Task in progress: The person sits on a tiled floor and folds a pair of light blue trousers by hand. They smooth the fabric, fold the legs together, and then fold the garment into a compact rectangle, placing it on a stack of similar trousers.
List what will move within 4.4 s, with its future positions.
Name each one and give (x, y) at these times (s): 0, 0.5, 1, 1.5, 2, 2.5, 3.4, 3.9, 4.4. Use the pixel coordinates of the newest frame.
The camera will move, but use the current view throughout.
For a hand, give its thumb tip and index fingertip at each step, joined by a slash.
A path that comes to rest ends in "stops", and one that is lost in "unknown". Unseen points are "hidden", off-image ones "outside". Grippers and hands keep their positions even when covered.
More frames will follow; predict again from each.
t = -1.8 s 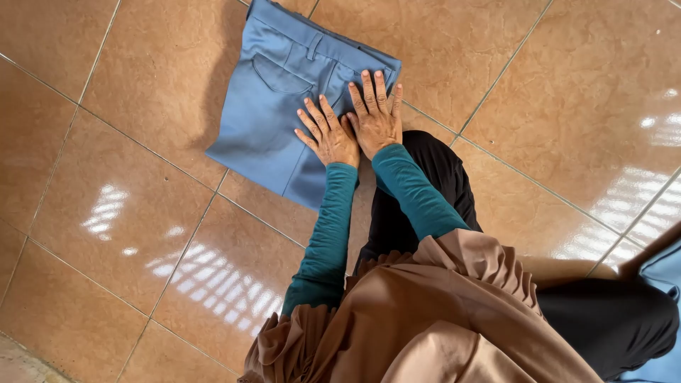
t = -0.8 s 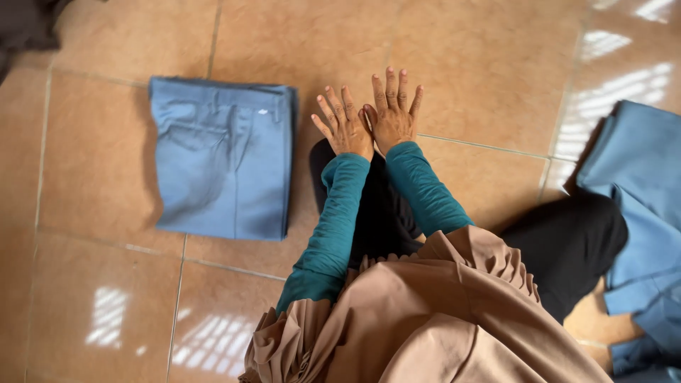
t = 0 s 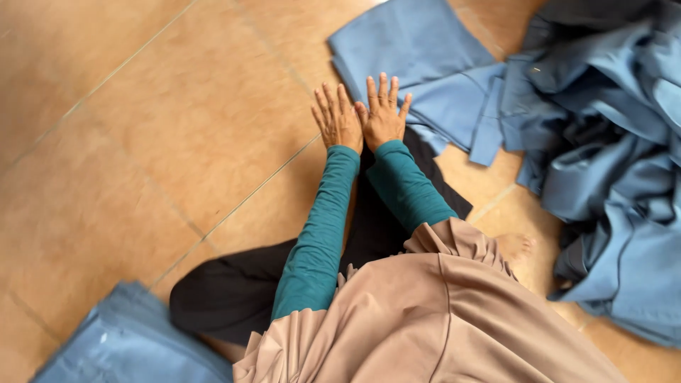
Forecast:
light blue trousers: (420, 74) (420, 74) (408, 66) (413, 67) (405, 74) (339, 83) (292, 100) (296, 102) (288, 95)
left hand: (353, 109)/(340, 84) (420, 133)/(421, 91) (410, 111)/(397, 78) (386, 71)/(390, 41) (380, 105)/(358, 114) (260, 109)/(240, 99) (301, 144)/(292, 130) (232, 206)/(219, 198) (236, 205)/(231, 211)
right hand: (356, 104)/(369, 78) (420, 128)/(442, 99) (483, 86)/(481, 75) (492, 87)/(490, 86) (498, 75)/(486, 81) (454, 70)/(451, 76) (338, 108)/(327, 85) (372, 85)/(356, 65) (250, 155)/(248, 153)

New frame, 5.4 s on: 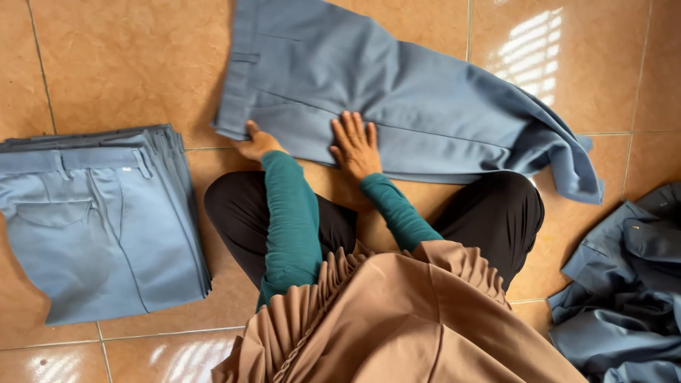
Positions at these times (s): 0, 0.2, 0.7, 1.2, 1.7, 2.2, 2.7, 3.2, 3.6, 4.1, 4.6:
light blue trousers: (388, 104) (375, 101) (360, 98) (334, 97) (287, 85) (306, 79) (308, 75) (309, 77) (283, 67) (300, 68) (307, 68)
left hand: (251, 120)/(234, 124) (247, 108)/(204, 112) (355, 126)/(357, 103) (370, 117)/(367, 93) (281, 97)/(283, 82) (364, 97)/(361, 77) (363, 94)/(359, 72) (346, 86)/(342, 64) (317, 77)/(313, 54) (336, 118)/(334, 103) (337, 136)/(336, 130)
right hand: (329, 148)/(332, 120) (318, 140)/(312, 121) (361, 131)/(373, 108) (381, 123)/(398, 103) (378, 125)/(370, 106) (465, 148)/(471, 134) (490, 78)/(484, 64) (495, 65)/(486, 71) (469, 69)/(443, 72) (473, 98)/(493, 84) (478, 122)/(496, 109)

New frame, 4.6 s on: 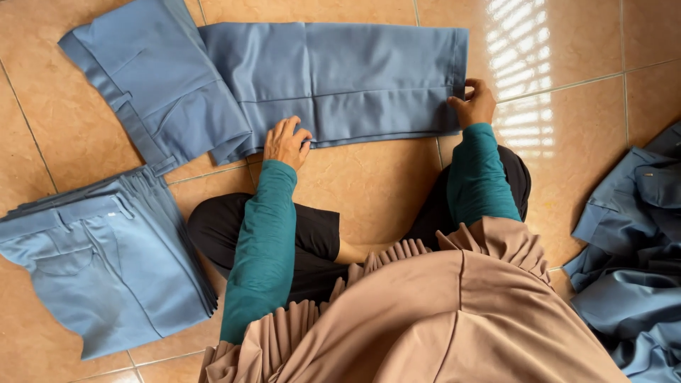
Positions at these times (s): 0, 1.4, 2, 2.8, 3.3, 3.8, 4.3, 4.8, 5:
light blue trousers: (266, 85) (272, 85) (272, 85) (273, 85) (273, 83) (273, 83) (269, 85) (280, 88) (326, 97)
left hand: (308, 144)/(306, 139) (303, 82)/(288, 63) (328, 43)/(324, 22) (316, 31)/(314, 31) (386, 62)/(386, 33) (394, 80)/(387, 53) (367, 100)/(349, 77) (365, 113)/(346, 93) (404, 120)/(388, 99)
right hand: (450, 99)/(466, 82) (432, 72)/(446, 52) (462, 43)/(467, 24) (457, 42)/(454, 28) (391, 58)/(396, 33) (403, 73)/(414, 47) (446, 90)/(483, 70) (461, 86)/(473, 72) (526, 82)/(535, 67)

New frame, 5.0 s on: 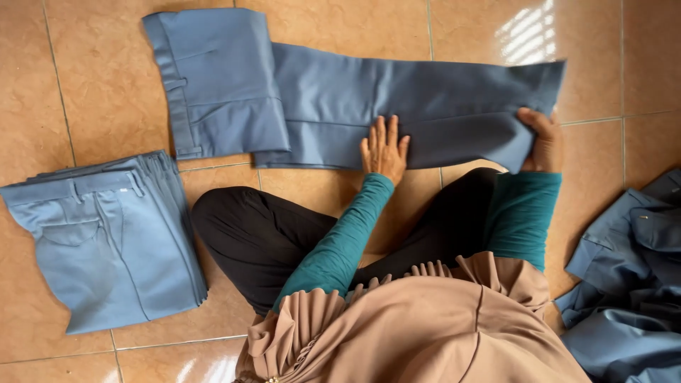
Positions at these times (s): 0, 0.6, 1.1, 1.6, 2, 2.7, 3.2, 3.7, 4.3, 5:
light blue trousers: (335, 106) (370, 121) (326, 121) (306, 116) (294, 114) (314, 106) (310, 105) (310, 105) (310, 105) (321, 105)
left hand: (406, 137)/(393, 116) (387, 131)/(377, 112) (294, 123)/(276, 109) (341, 129)/(345, 124) (294, 131)/(288, 125) (350, 116)/(346, 100) (334, 99)/(326, 77) (353, 77)/(347, 53) (356, 118)/(345, 96) (336, 150)/(323, 130)
right hand: (520, 112)/(530, 99) (506, 115)/(519, 94) (410, 135)/(420, 114) (386, 123)/(402, 95) (401, 124)/(408, 109) (422, 109)/(433, 92) (440, 113)/(461, 99) (445, 85)/(463, 68) (435, 120)/(454, 104) (444, 141)/(460, 126)

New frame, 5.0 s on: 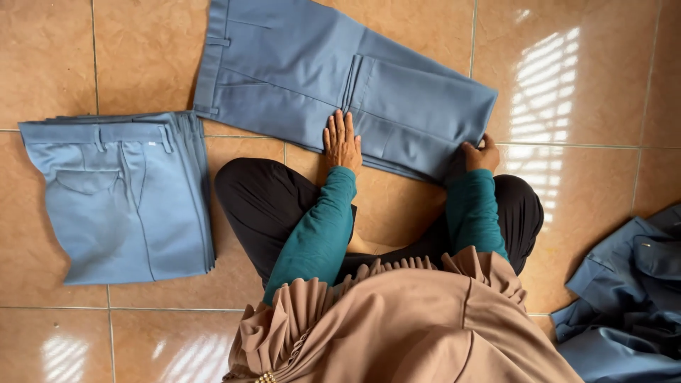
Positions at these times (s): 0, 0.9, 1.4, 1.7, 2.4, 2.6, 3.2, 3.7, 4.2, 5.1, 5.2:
light blue trousers: (346, 90) (407, 114) (376, 109) (393, 113) (388, 113) stops
left hand: (358, 135)/(349, 112) (424, 197)/(408, 166) (420, 194)/(415, 201) (409, 185)/(413, 188) (324, 144)/(304, 129) (376, 140)/(373, 117) (393, 119)/(393, 95) (394, 100)/(389, 73) (396, 123)/(389, 96) (345, 145)/(314, 126) (346, 146)/(313, 131)
right hand: (462, 143)/(479, 131) (477, 94)/(493, 90) (398, 150)/(406, 130) (416, 148)/(422, 126) (416, 147)/(419, 131) (401, 133)/(405, 116) (391, 113)/(397, 95) (412, 93)/(426, 72) (427, 120)/(440, 103) (426, 140)/(448, 120) (437, 139)/(461, 123)

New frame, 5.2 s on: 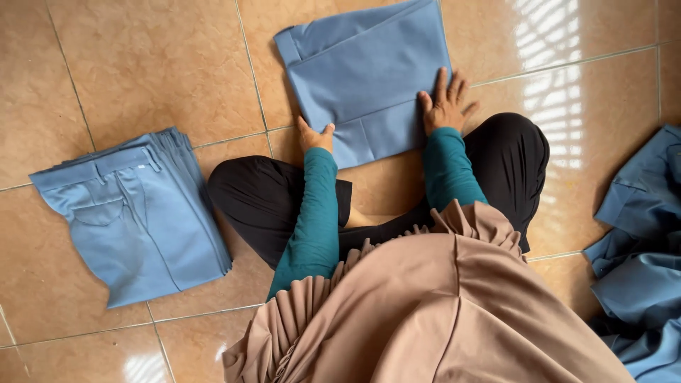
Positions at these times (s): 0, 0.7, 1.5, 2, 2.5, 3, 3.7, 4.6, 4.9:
light blue trousers: (367, 83) (350, 94) (357, 72) (365, 72) (365, 70) (366, 71) (361, 70) (368, 58) (368, 58)
left hand: (330, 124)/(296, 117) (323, 127)/(307, 125) (295, 117)/(281, 108) (312, 135)/(304, 134) (301, 125)/(298, 127) (302, 130)/(299, 131) (303, 76)/(285, 62) (393, 75)/(392, 49) (393, 75)/(391, 49)
right hand: (420, 92)/(442, 69) (403, 154)/(390, 113) (402, 124)/(427, 98) (434, 125)/(431, 118) (433, 124)/(434, 125) (436, 118)/(435, 124) (429, 72)/(432, 73) (411, 64)/(427, 40) (412, 62)/(427, 40)

